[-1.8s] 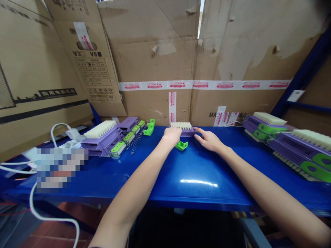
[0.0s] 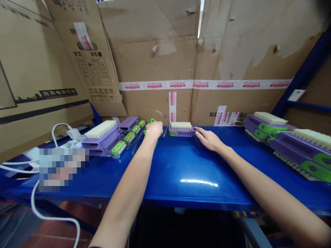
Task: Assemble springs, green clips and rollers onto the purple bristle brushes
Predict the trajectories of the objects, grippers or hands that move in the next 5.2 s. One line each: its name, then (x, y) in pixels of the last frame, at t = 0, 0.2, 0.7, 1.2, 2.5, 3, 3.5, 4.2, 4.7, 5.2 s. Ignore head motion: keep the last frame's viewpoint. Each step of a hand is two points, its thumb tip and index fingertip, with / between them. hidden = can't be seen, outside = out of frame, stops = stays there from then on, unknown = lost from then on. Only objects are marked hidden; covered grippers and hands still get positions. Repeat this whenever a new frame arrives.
green-topped roller: (118, 149) (118, 149) (118, 149) hidden (178, 142) (182, 138) stops
metal coil spring: (134, 148) (134, 148) (134, 148) (134, 148) (134, 148) hidden hidden (190, 115) (196, 125) (192, 138)
left hand: (160, 135)/(161, 131) (155, 132)/(156, 128) (152, 130)/(155, 128) (136, 135)/(138, 133) (169, 145)/(176, 145) (159, 140)/(157, 139) (134, 144)/(134, 141) (180, 124)/(180, 124) (187, 132)/(186, 131) (185, 142)/(184, 134)

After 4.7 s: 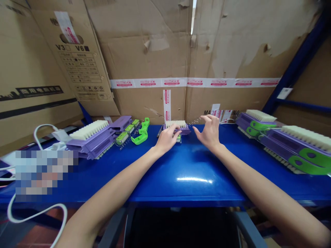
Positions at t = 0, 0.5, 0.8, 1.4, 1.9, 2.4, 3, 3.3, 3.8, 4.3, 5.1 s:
green-topped roller: (178, 138) (178, 138) (177, 137) (173, 138) (172, 138) (167, 137) (160, 134) stops
metal coil spring: (190, 124) (187, 136) (187, 136) (190, 136) (190, 135) (193, 122) (195, 124) (200, 124) (193, 134) (195, 123) (200, 127)
small green slotted clip: hidden hidden hidden hidden hidden (186, 140) (181, 139) (179, 138) (177, 141) (179, 143) (183, 136)
left hand: (181, 131)/(181, 130) (180, 141)/(179, 133) (178, 138)/(175, 135) (177, 138)/(176, 135) (173, 133)/(174, 133) (186, 140)/(185, 139) (176, 135)/(177, 129) (178, 138)/(180, 133) (175, 137)/(179, 132) (178, 137)/(180, 136) (183, 138)/(184, 134)
right hand: (195, 126)/(199, 115) (189, 140)/(189, 139) (189, 140)/(189, 138) (190, 140)/(189, 138) (189, 139)/(188, 136) (190, 130)/(188, 129) (187, 132)/(187, 129) (185, 133)/(188, 131) (184, 135)/(187, 134) (187, 131)/(187, 130) (186, 134)/(188, 131)

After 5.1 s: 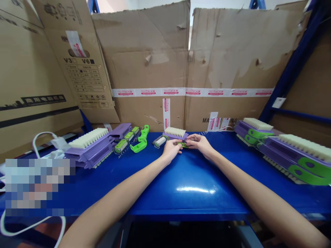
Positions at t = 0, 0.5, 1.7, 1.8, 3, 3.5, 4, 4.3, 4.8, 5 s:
metal coil spring: (200, 135) (199, 137) (196, 140) (196, 140) (194, 144) stops
left hand: (182, 146)/(184, 142) (186, 145)/(183, 140) (182, 145)/(178, 136) (183, 146)/(179, 136) (184, 147)/(183, 141) (183, 144)/(178, 141) (183, 146)/(181, 142) (183, 147)/(182, 141) (183, 147)/(181, 139) (183, 145)/(181, 139)
right hand: (186, 142)/(188, 139) (188, 144)/(189, 139) (184, 145)/(187, 143) (184, 145)/(185, 142) (184, 147)/(181, 144) stops

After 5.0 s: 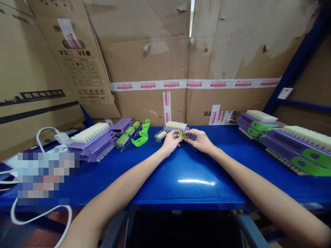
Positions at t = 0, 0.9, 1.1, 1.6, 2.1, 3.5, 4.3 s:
metal coil spring: (195, 136) (194, 136) (194, 136) (192, 138) (193, 137) (182, 139) (193, 143)
small green slotted clip: (182, 136) (181, 138) (181, 138) (182, 138) (183, 138) (183, 143) (184, 142)
left hand: (183, 139)/(182, 132) (183, 140)/(183, 132) (183, 139)/(182, 132) (184, 139)/(183, 132) (186, 140)/(184, 133) (190, 143)/(188, 136) (188, 145)/(190, 137)

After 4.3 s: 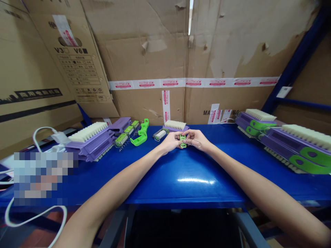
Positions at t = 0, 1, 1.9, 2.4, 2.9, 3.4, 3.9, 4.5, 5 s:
metal coil spring: (192, 142) (183, 140) (193, 133) (192, 134) (191, 138) (192, 136) (187, 142) (181, 141) (185, 142)
left hand: (187, 144)/(189, 136) (185, 142)/(185, 132) (185, 138)/(183, 129) (183, 139)/(182, 129) (180, 138)/(182, 129) (182, 140)/(184, 130) (183, 140)/(186, 132) (191, 142)/(189, 135) (186, 143)/(188, 136)

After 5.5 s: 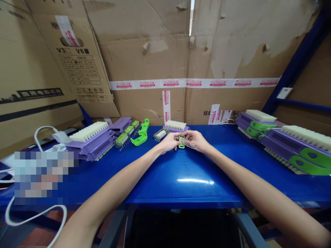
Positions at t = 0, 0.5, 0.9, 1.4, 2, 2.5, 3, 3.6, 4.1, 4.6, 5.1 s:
metal coil spring: (189, 143) (192, 142) (193, 138) (192, 140) (192, 131) (196, 131) (197, 129) (197, 130) (190, 121) hidden hidden
small green slotted clip: (182, 142) (182, 142) (182, 141) (182, 141) (180, 135) (179, 133) (181, 131) (180, 134) (178, 131) hidden hidden
left hand: (184, 144)/(188, 135) (183, 145)/(189, 137) (186, 144)/(188, 136) (185, 144)/(187, 135) (184, 142)/(183, 130) (186, 140)/(180, 130) (186, 138)/(182, 129) (184, 133)/(181, 129) (184, 132)/(182, 131) (185, 139)/(188, 133) (183, 142)/(183, 133)
right hand: (181, 142)/(181, 138) (181, 143)/(182, 138) (181, 142)/(182, 136) (180, 142)/(182, 137) (181, 137)/(179, 134) (182, 137)/(183, 133) (183, 134)/(185, 130) (182, 135)/(183, 129) (183, 132)/(183, 129) (185, 130)/(185, 127) (206, 122)/(205, 122)

